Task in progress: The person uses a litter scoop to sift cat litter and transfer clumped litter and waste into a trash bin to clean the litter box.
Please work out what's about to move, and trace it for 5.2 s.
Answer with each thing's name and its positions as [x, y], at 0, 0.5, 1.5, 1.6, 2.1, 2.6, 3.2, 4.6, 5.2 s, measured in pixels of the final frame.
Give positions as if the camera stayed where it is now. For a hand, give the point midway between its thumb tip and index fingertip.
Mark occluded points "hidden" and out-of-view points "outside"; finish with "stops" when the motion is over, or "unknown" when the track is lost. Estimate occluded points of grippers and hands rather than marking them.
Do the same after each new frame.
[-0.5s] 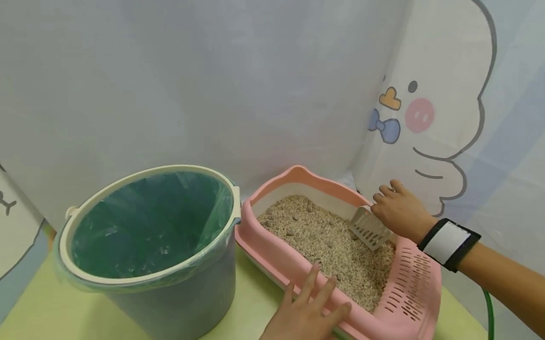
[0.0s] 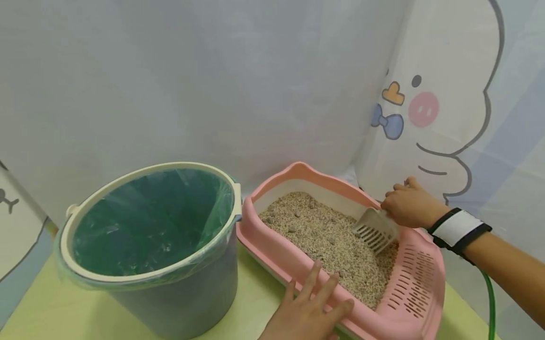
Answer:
white slotted litter scoop: [380, 227] [369, 232] [345, 241] [344, 241] [338, 245] [326, 251] [336, 231] [334, 218] [334, 214]
right hand: [390, 217] [382, 224] [358, 235] [355, 235] [347, 238] [338, 247] [352, 232] [354, 218] [357, 215]

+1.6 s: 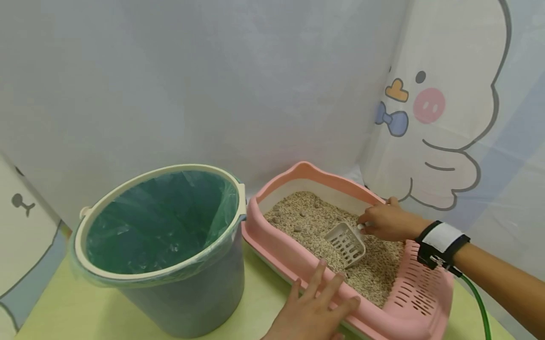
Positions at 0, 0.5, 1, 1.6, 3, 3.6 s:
white slotted litter scoop: [350, 239] [344, 243] [332, 250] [342, 229] [340, 216] [340, 212]
left hand: [359, 315] [360, 317] [365, 318] [364, 318] [361, 318] [369, 319]
right hand: [361, 233] [353, 236] [344, 245] [358, 230] [360, 216] [363, 212]

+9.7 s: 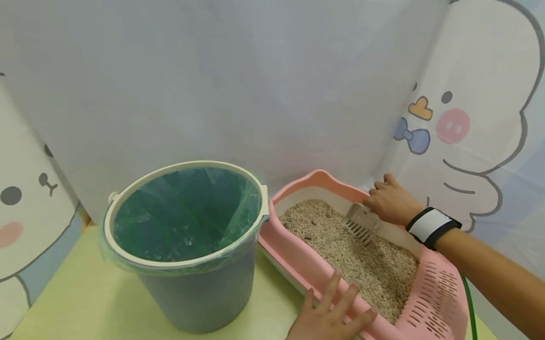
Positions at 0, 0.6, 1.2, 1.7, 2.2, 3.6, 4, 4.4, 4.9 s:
white slotted litter scoop: [364, 219] [356, 222] [341, 229] [327, 238] [325, 241] [347, 232] [345, 232] [345, 214] [343, 219]
right hand: [374, 207] [365, 211] [351, 218] [337, 227] [334, 232] [366, 229] [362, 229] [363, 222] [362, 221]

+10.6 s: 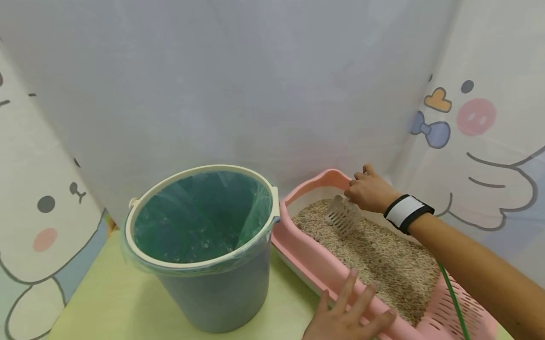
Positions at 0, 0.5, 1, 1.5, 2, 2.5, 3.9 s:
white slotted litter scoop: [345, 212] [340, 215] [329, 220] [318, 226] [317, 228] [322, 231] [340, 209]
right hand: [356, 200] [347, 204] [337, 211] [326, 216] [325, 220] [334, 224] [359, 212]

